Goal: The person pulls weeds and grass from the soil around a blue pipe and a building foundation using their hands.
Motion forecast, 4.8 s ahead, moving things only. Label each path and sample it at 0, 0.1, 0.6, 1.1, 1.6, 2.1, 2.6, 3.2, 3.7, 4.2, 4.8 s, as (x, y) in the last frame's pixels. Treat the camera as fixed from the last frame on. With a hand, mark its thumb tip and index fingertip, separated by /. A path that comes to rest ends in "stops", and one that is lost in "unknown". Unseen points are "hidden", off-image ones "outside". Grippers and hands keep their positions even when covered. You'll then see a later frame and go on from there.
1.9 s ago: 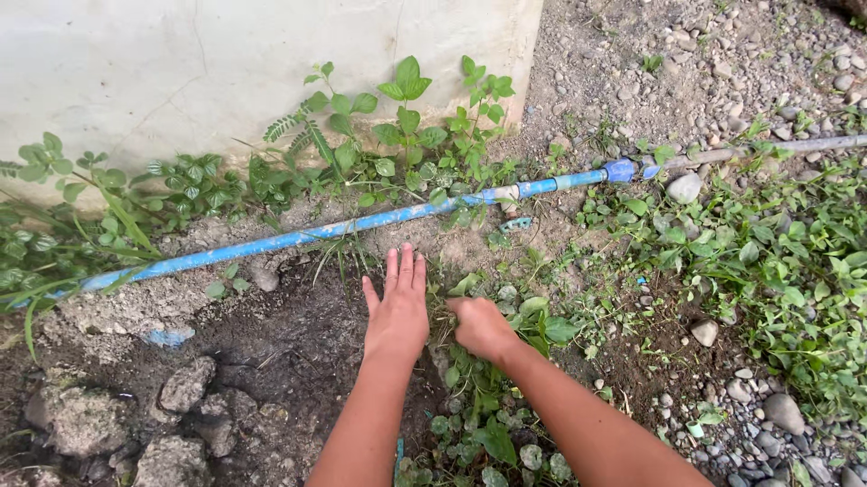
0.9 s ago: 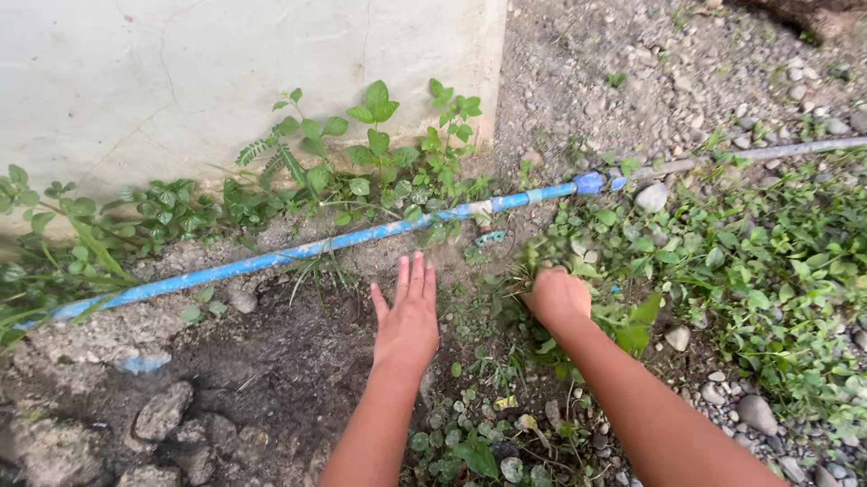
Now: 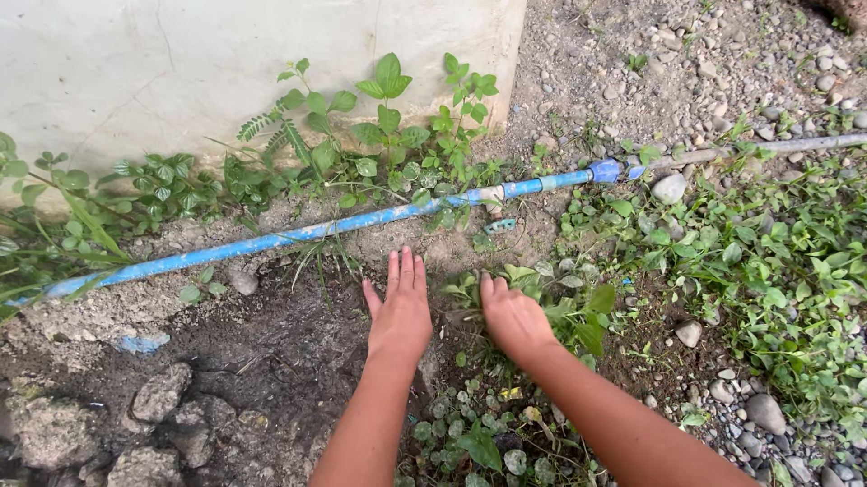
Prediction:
bunch of green leafy weeds: (545, 308) (531, 310) (539, 361) (505, 312) (530, 324) (475, 256) (497, 308) (471, 270) (511, 309) (488, 281) (514, 276)
left hand: (405, 305)/(414, 257) (403, 301)/(412, 253) (394, 305)/(409, 254) (395, 300)/(402, 254) (381, 309)/(391, 255) (377, 295)/(375, 254) (375, 300)/(381, 251) (372, 295)/(370, 254) (365, 306)/(368, 253) (384, 297)/(381, 251) (395, 301)/(395, 252)
right hand: (514, 309)/(491, 277) (499, 307)/(489, 294) (519, 374)/(504, 374) (481, 320)/(447, 304) (512, 326)/(486, 309) (423, 274)/(427, 266) (455, 331)/(462, 336) (437, 280)/(420, 268) (488, 317)/(478, 306) (454, 292)/(446, 281) (481, 250)/(480, 242)

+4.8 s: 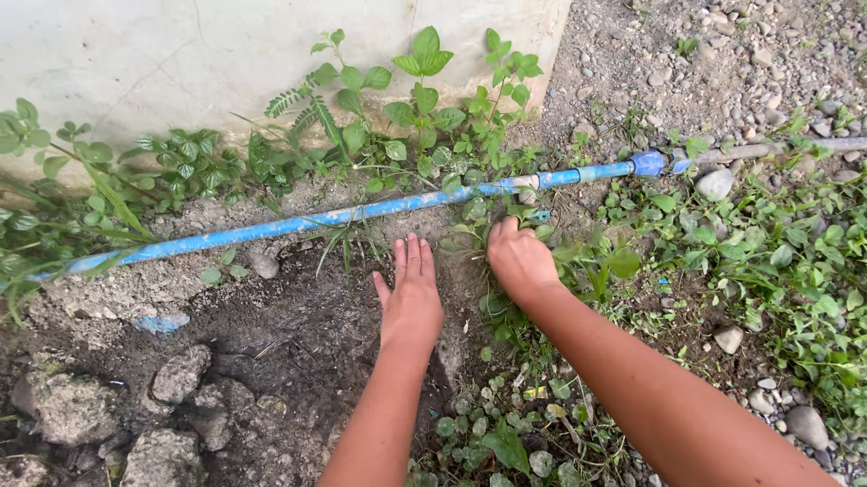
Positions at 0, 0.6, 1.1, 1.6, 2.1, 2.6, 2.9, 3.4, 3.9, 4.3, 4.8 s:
bunch of green leafy weeds: (542, 273) (566, 284) (562, 316) (572, 287) (545, 309) (527, 301) (573, 361) (562, 347) (563, 342) (574, 313) (613, 290)
left hand: (417, 292)/(420, 241) (425, 298)/(428, 245) (441, 289)/(430, 246) (467, 286)/(456, 242) (436, 300)/(435, 247) (429, 301)/(425, 247) (430, 301)/(430, 246) (454, 307)/(458, 253) (449, 316)/(458, 260) (455, 312)/(464, 256) (519, 312)/(530, 258)
right hand: (509, 244)/(508, 235) (545, 270)/(547, 249) (553, 314)/(527, 297) (552, 271)/(545, 245) (503, 305)/(487, 280) (490, 290)/(486, 276) (558, 384)/(539, 358) (526, 320)/(527, 312) (532, 315)/(527, 301) (557, 291)/(552, 281) (588, 268)/(584, 261)

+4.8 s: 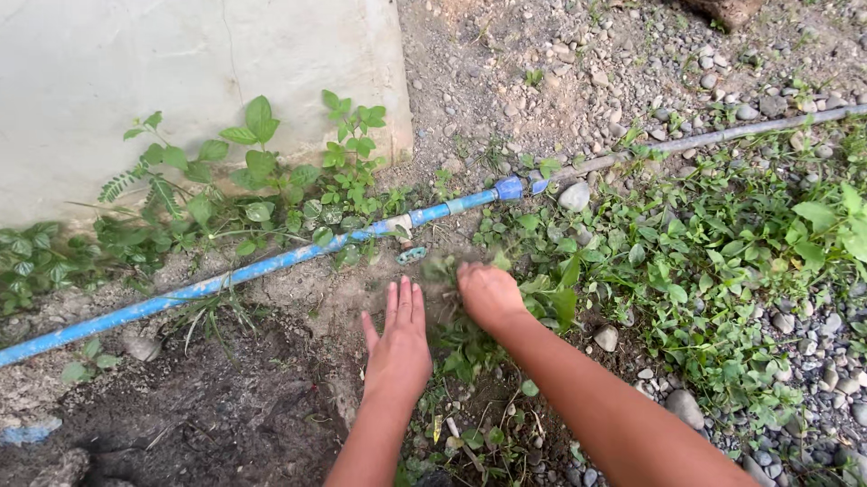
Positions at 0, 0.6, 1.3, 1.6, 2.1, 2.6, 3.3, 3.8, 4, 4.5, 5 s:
bunch of green leafy weeds: (501, 300) (527, 353) (538, 337) (549, 365) (520, 337) (531, 411) (531, 348) (520, 363) (503, 417) (493, 396) (479, 387)
left hand: (406, 343)/(409, 287) (414, 340)/(416, 285) (399, 348)/(408, 287) (399, 349)/(404, 292) (404, 356)/(420, 306) (398, 352)/(408, 330) (435, 362)/(422, 311) (384, 378)/(397, 327) (393, 372)/(396, 326) (394, 361)/(391, 321) (385, 360)/(392, 321)
right hand: (475, 284)/(471, 278) (513, 359)/(482, 338) (533, 345)/(523, 347) (533, 367)/(513, 342) (492, 323)/(494, 314) (515, 422)/(496, 406) (497, 338)/(504, 325) (510, 385)/(512, 385) (464, 443)/(447, 427) (454, 390)/(450, 377) (452, 408)/(453, 404)

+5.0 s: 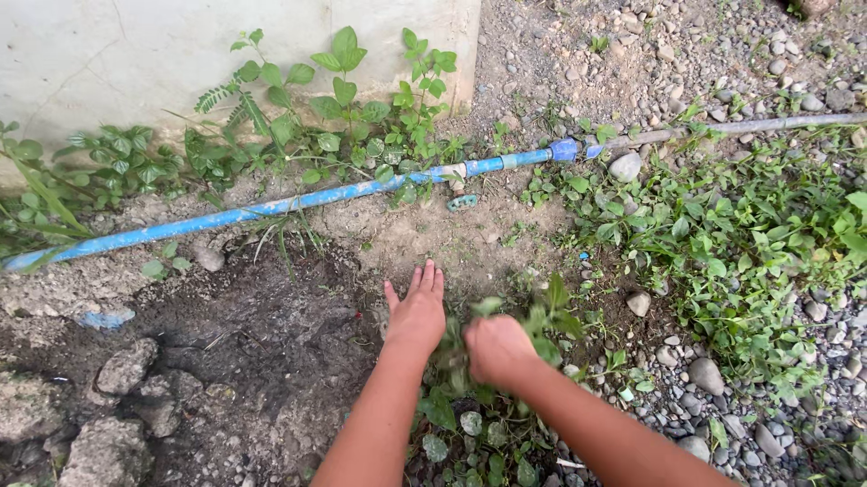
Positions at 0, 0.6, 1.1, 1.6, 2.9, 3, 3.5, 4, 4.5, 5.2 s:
bunch of green leafy weeds: (512, 338) (511, 347) (512, 334) (500, 336) (517, 328) (519, 330) (515, 311) (533, 316) (524, 358) (540, 299)
left hand: (428, 303)/(436, 269) (435, 300)/(439, 269) (422, 306)/(437, 270) (426, 311)/(438, 271) (420, 297)/(424, 247) (417, 297)/(417, 242) (418, 301)/(412, 249) (446, 300)/(450, 246) (432, 308)/(444, 252) (450, 255)/(431, 204)
right hand: (485, 354)/(486, 351) (465, 338)/(464, 325) (482, 357)/(485, 356) (496, 330)/(490, 321) (482, 324)/(454, 283) (486, 323)/(464, 280) (486, 301)/(482, 290) (494, 323)/(487, 302) (494, 376)/(472, 328) (500, 307)/(483, 278)

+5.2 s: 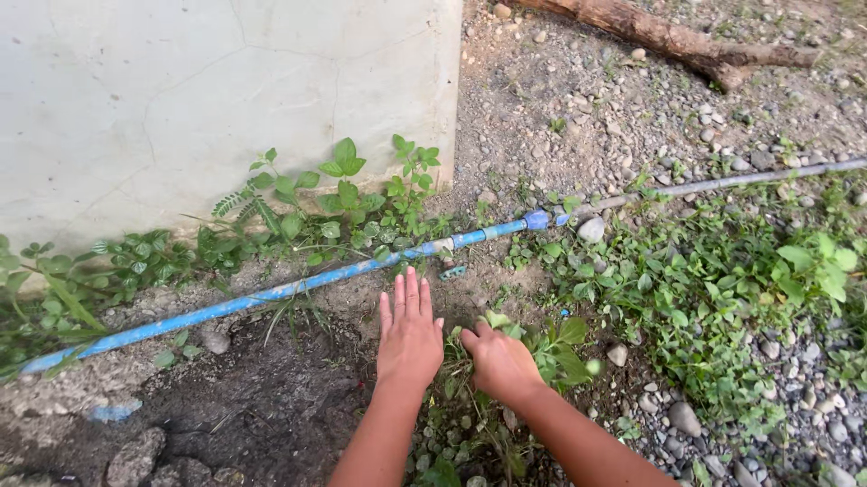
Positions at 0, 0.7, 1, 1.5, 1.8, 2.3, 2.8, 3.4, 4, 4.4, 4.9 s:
bunch of green leafy weeds: (522, 354) (556, 287) (512, 252) (478, 233) (435, 225) (453, 221) (480, 209) (422, 227) (455, 233) (426, 291) (386, 311)
left hand: (439, 321)/(419, 277) (446, 318)/(423, 278) (452, 306)/(418, 245) (455, 317)/(417, 256) (448, 323)/(415, 262) (452, 316)/(424, 259) (449, 316)/(407, 251) (450, 317)/(422, 284) (453, 317)/(420, 268) (331, 327)/(319, 281) (297, 338)/(276, 297)
right hand: (488, 365)/(470, 338) (530, 301)/(509, 273) (483, 266)/(467, 240) (455, 218)/(458, 211) (417, 241)/(394, 225) (413, 231)/(414, 231) (458, 212)/(458, 201) (382, 247)/(383, 242) (435, 237)/(441, 235) (405, 312)/(384, 294) (339, 313)/(327, 294)

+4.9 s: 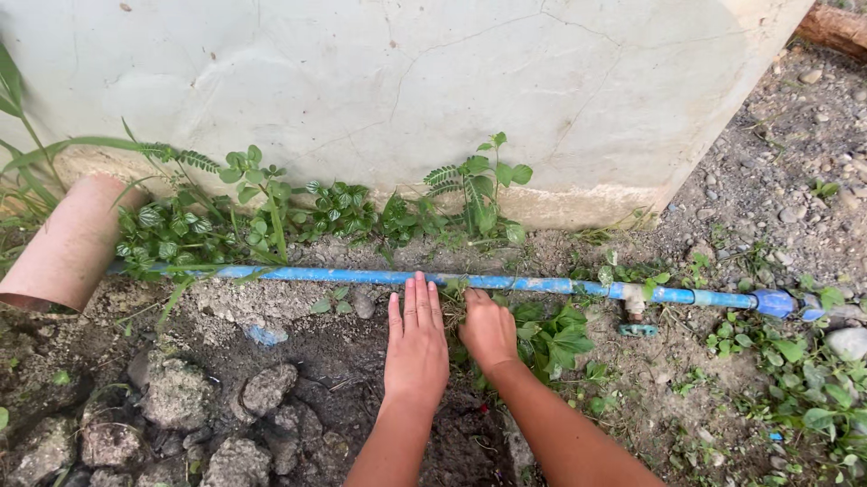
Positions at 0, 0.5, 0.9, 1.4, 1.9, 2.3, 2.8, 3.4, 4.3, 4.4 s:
bunch of green leafy weeds: (522, 338) (518, 380) (595, 412) (598, 356) (595, 443) (588, 443) (594, 421) (535, 261) (592, 265) (604, 264)
left hand: (432, 333)/(427, 282) (430, 333)/(434, 279) (418, 324)/(430, 271) (444, 319)/(458, 268) (427, 297)/(447, 246) (432, 274)/(456, 222) (458, 270)/(470, 226) (447, 277)/(444, 226) (411, 278)/(407, 230) (407, 278)/(404, 230)
right hand: (473, 319)/(467, 294) (495, 390)/(488, 372) (579, 423)/(569, 408) (562, 337)/(564, 327) (567, 430)/(560, 409) (564, 436)/(561, 407) (563, 431)/(557, 408) (503, 271)/(490, 263) (576, 274)/(570, 274) (573, 266)/(563, 259)

